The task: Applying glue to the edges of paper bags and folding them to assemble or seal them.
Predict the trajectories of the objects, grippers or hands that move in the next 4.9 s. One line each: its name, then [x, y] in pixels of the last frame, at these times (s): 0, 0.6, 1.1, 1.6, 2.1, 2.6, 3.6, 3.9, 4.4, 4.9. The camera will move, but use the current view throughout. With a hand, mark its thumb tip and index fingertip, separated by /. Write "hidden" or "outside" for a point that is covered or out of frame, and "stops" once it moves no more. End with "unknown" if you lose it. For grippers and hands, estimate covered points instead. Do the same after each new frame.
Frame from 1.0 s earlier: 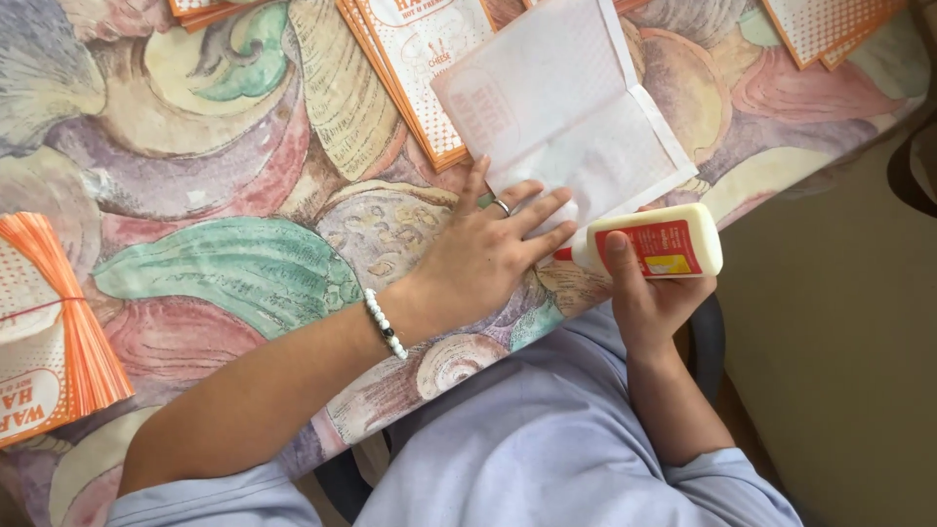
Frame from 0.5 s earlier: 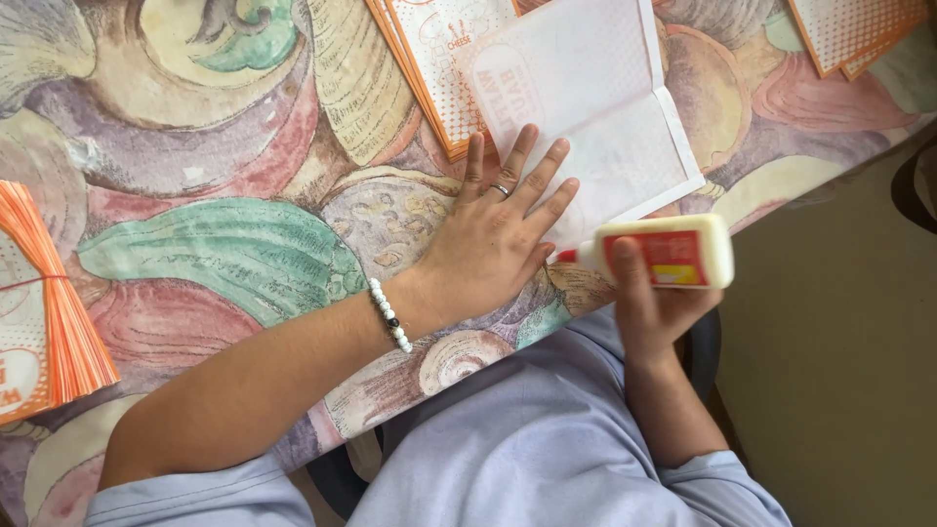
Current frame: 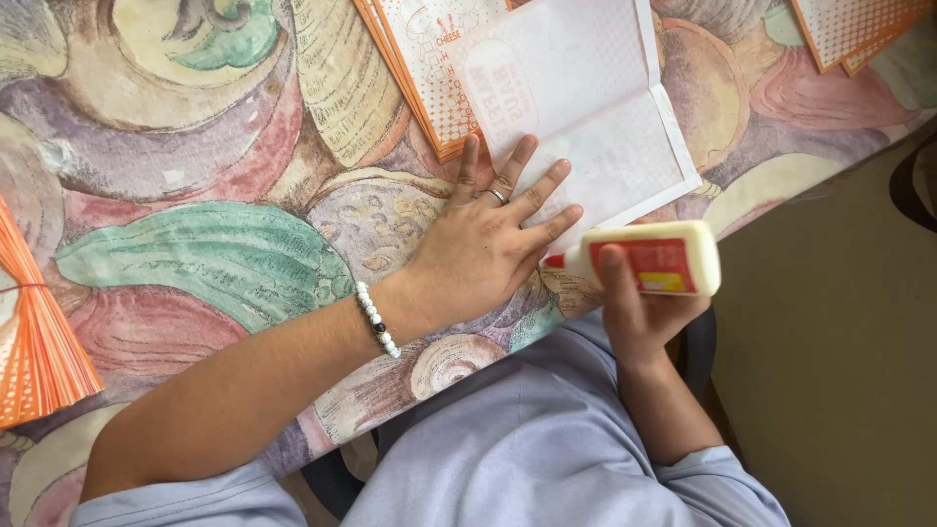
white glue bottle with red label: [644, 261] [703, 234] [726, 229] [787, 200] [823, 191] [840, 184] [810, 116] stops
orange and white Waffle Haus paper bag: [577, 123] [582, 125] [577, 123] [587, 129] [580, 124] [579, 126] [588, 149] [595, 255] [574, 256] [593, 219]
left hand: [557, 251]/[583, 213] [536, 261]/[585, 225] [541, 261]/[587, 232] [530, 259]/[585, 230] [543, 262]/[587, 233] [542, 261]/[585, 232] [560, 299]/[512, 257] [511, 136]/[523, 152] [545, 210]/[559, 194] [539, 225]/[540, 144]
right hand: [610, 243]/[632, 232] [679, 211]/[704, 199] [704, 207]/[733, 197] [771, 176]/[785, 175] [807, 162]/[805, 192] [831, 155]/[829, 175] [639, 135]/[648, 99] [688, 214]/[639, 234] [751, 152]/[720, 26] [631, 181]/[742, 61]

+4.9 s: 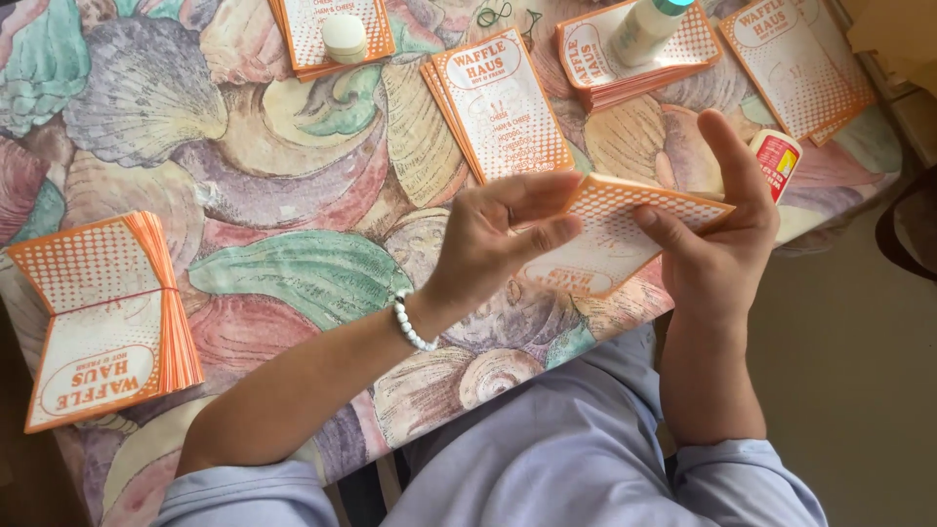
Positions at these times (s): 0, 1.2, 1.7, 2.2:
orange and white Waffle Haus paper bag: [615, 234] [611, 209] [604, 216] [615, 223]
left hand: [576, 234]/[575, 179] [586, 241]/[583, 227] [532, 192]/[543, 130] [547, 192]/[477, 227]
right hand: [643, 208]/[715, 125] [598, 237]/[612, 220] [634, 241]/[681, 157] [694, 224]/[771, 156]

